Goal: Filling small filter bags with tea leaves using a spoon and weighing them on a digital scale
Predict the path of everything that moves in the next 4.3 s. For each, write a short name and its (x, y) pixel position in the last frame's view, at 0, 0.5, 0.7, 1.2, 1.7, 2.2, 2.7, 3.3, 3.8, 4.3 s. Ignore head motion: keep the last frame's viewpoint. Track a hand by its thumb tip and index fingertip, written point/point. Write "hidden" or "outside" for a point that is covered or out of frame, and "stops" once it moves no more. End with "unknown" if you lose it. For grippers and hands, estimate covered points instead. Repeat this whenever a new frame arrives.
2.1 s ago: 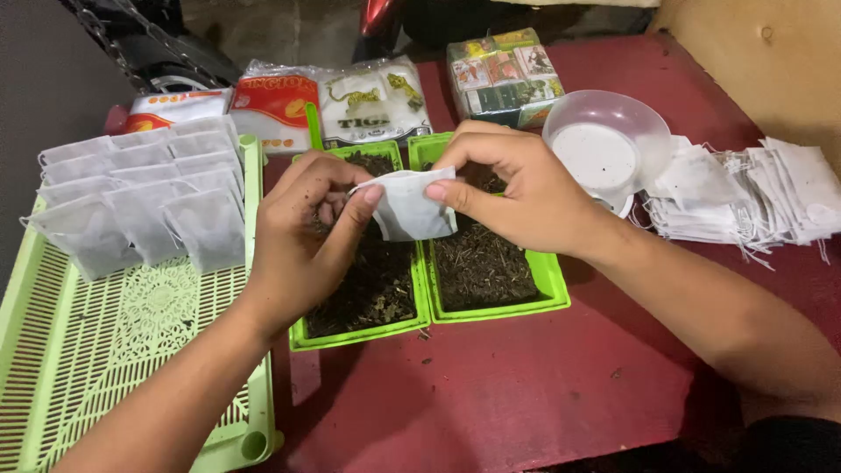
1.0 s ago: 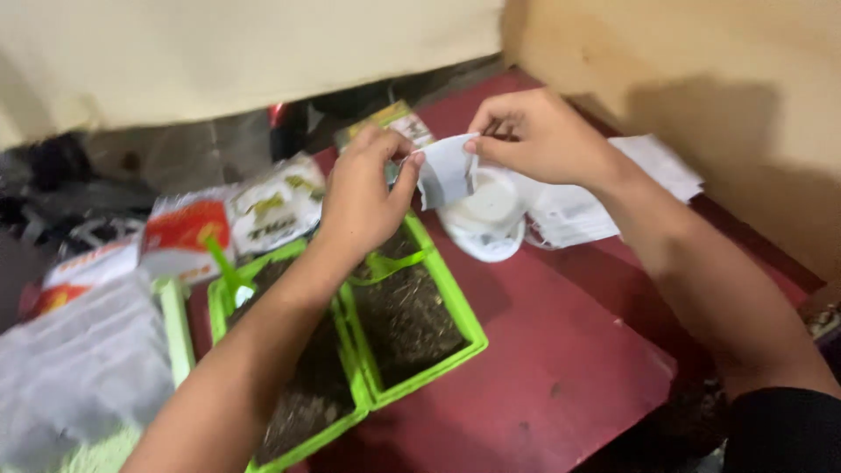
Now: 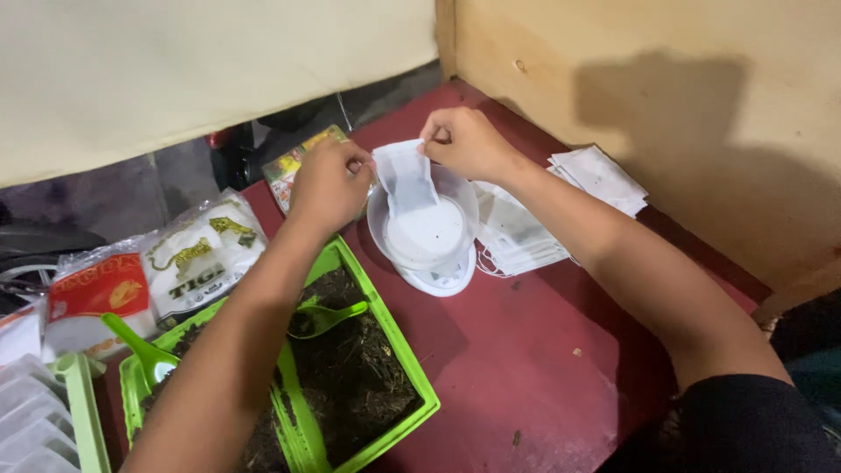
left hand: (370, 168)/(371, 165) (393, 229)/(394, 224) (406, 269)/(405, 260) (405, 276)/(401, 273) (406, 288)/(400, 284) (412, 297)/(407, 296) (410, 284)/(402, 286) (405, 263)/(394, 269) (394, 216)/(390, 219) (406, 167)/(389, 145)
right hand: (427, 150)/(423, 146) (447, 205)/(444, 204) (463, 245)/(457, 246) (478, 301)/(484, 300) (486, 303)/(485, 303) (480, 261)/(480, 272) (484, 249)/(487, 254) (455, 232)/(470, 238) (418, 165)/(426, 166) (422, 158)/(415, 138)

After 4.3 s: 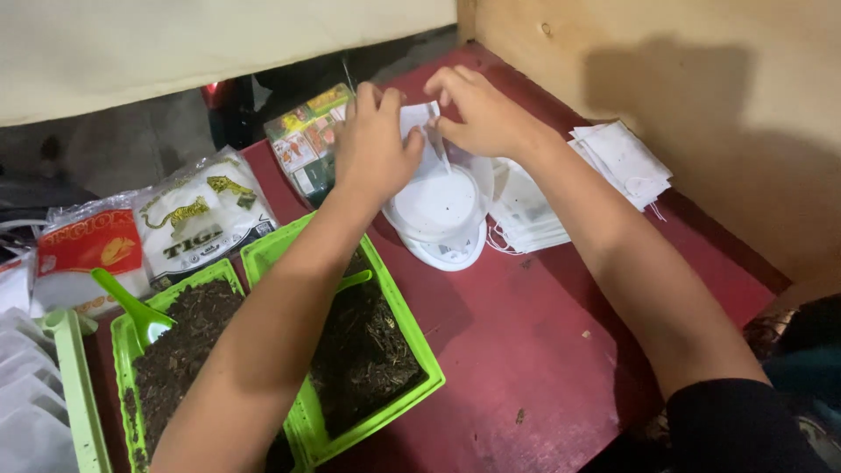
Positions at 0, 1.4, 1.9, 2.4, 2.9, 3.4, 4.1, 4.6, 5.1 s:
filled white filter bag: (422, 138) (348, 235) (241, 319) (43, 453) outside outside outside outside outside
left hand: (417, 130)/(400, 105) (315, 222)/(285, 228) (207, 306)/(191, 295) (0, 451)/(12, 434) outside outside outside outside outside
right hand: (435, 121)/(429, 98) (344, 193)/(359, 197) (233, 283)/(251, 284) (60, 399)/(84, 382) outside outside outside outside outside

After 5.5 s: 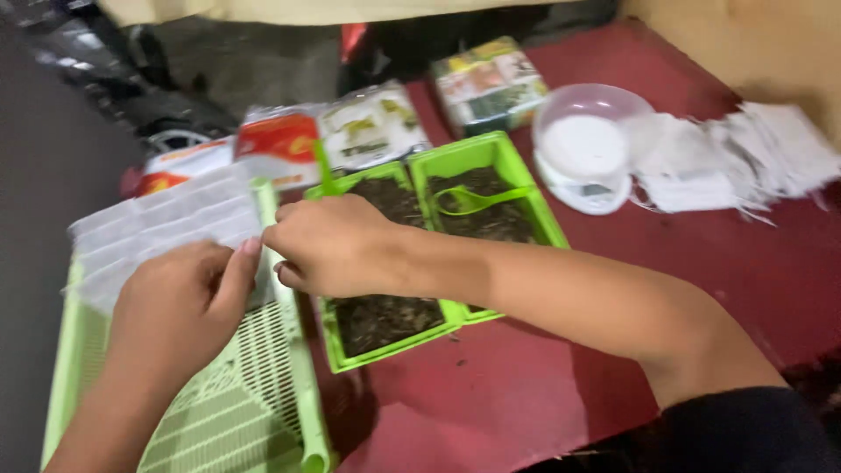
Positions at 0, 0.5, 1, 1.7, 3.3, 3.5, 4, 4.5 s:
white drawstring filter bag: hidden hidden hidden (825, 175) hidden (359, 183) (467, 187) (466, 174)
left hand: (325, 243)/(322, 231) (539, 242)/(537, 223) (794, 173)/(799, 160) (800, 193)/(793, 156) unknown
right hand: (358, 216)/(361, 207) (586, 212)/(580, 204) (834, 189)/(824, 168) outside (456, 227)/(443, 196) (463, 210)/(455, 206) (480, 196)/(512, 193) (454, 209)/(504, 197)

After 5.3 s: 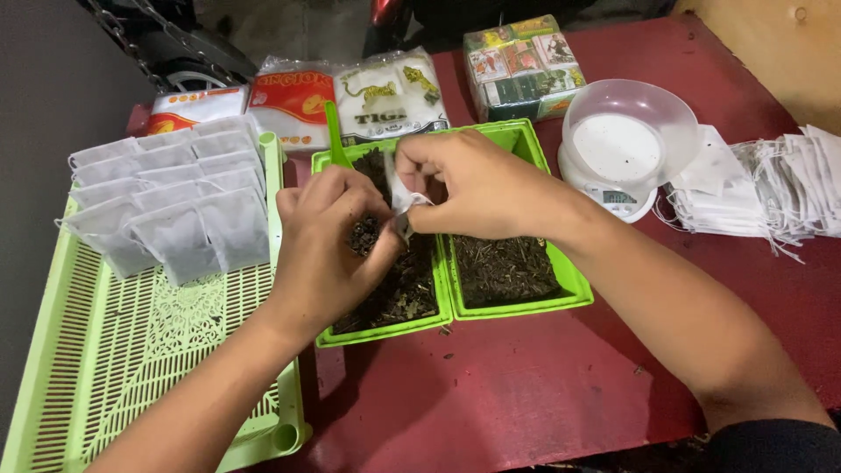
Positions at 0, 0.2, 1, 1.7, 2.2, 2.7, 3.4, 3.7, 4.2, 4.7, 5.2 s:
white drawstring filter bag: (402, 200) (385, 186) (387, 214) (392, 223) (391, 218) (381, 213) (387, 218) (384, 218) (382, 217) (383, 217) (396, 226)
green plastic spoon: (526, 186) (526, 186) (526, 186) (526, 186) (526, 186) (526, 186) (491, 190) (490, 187) (484, 175) (490, 164) (513, 167)
left hand: (396, 228)/(388, 219) (390, 228)/(383, 219) (404, 249)/(390, 177) (405, 251)/(393, 199) (407, 248)/(385, 194) (397, 238)/(379, 183) (393, 248)/(386, 193) (391, 247)/(384, 190) (391, 245)/(383, 197) (393, 246)/(384, 197) (403, 257)/(400, 205)
right hand: (419, 214)/(419, 197) (422, 202)/(412, 182) (404, 204)/(409, 201) (421, 208)/(409, 193) (411, 197)/(393, 179) (391, 196)/(375, 163) (494, 181)/(504, 172) (510, 189)/(518, 172) (537, 151)/(517, 147) (513, 140)/(519, 136) (526, 166)/(523, 160)

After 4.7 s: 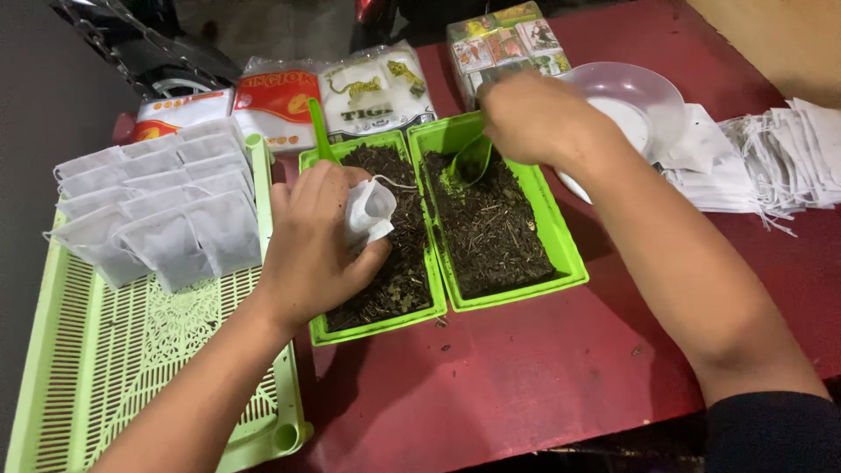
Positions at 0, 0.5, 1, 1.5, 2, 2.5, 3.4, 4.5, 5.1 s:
white drawstring filter bag: (368, 213) (382, 221) (381, 220) (381, 219) (399, 185) (438, 153) (450, 160) stops
green plastic spoon: (474, 155) (495, 157) (510, 198) (506, 208) (511, 129) (543, 94) (535, 85) (543, 68) (544, 65)
left hand: (379, 241)/(368, 193) (390, 253)/(384, 200) (389, 250)/(384, 196) (392, 247)/(381, 194) (413, 214)/(402, 163) (445, 180)/(434, 129) (461, 186)/(448, 139) (464, 177)/(452, 135) (464, 177)/(450, 135)
right hand: (497, 129)/(502, 125) (510, 155)/(507, 149) (524, 171)/(524, 182) (518, 173)/(508, 192) (541, 76)/(524, 100) (567, 39)/(546, 66) (561, 34)/(540, 61) (550, 25)/(549, 60) (551, 24)/(552, 54)

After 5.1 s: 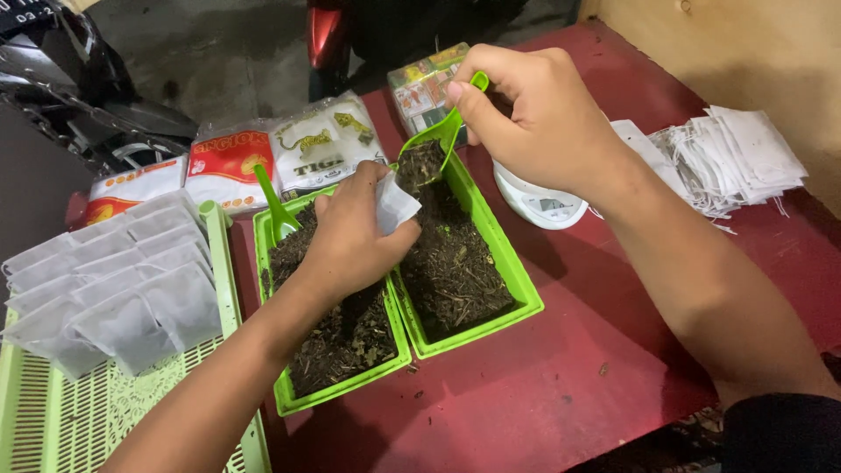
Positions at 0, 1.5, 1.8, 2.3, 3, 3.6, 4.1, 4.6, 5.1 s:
white drawstring filter bag: (394, 204) (377, 214) (359, 239) (345, 252) (336, 256) (335, 253) (283, 237) (249, 225) (213, 219)
green plastic spoon: (443, 133) (460, 173) (450, 195) (451, 216) (443, 241) (439, 247) (435, 263) (450, 256) (442, 254)
left hand: (410, 222)/(393, 183) (394, 232)/(375, 190) (380, 257)/(364, 217) (366, 273)/(344, 226) (362, 276)/(340, 230) (362, 273)/(340, 228) (314, 254)/(288, 213) (277, 231)/(255, 210) (243, 222)/(223, 212)
right hand: (454, 86)/(461, 111) (457, 138)/(473, 151) (451, 173)/(456, 180) (476, 228)/(458, 216) (480, 242)/(462, 238) (468, 254)/(461, 253) (468, 260)/(453, 262) (475, 244)/(466, 240) (376, 175)/(384, 173)

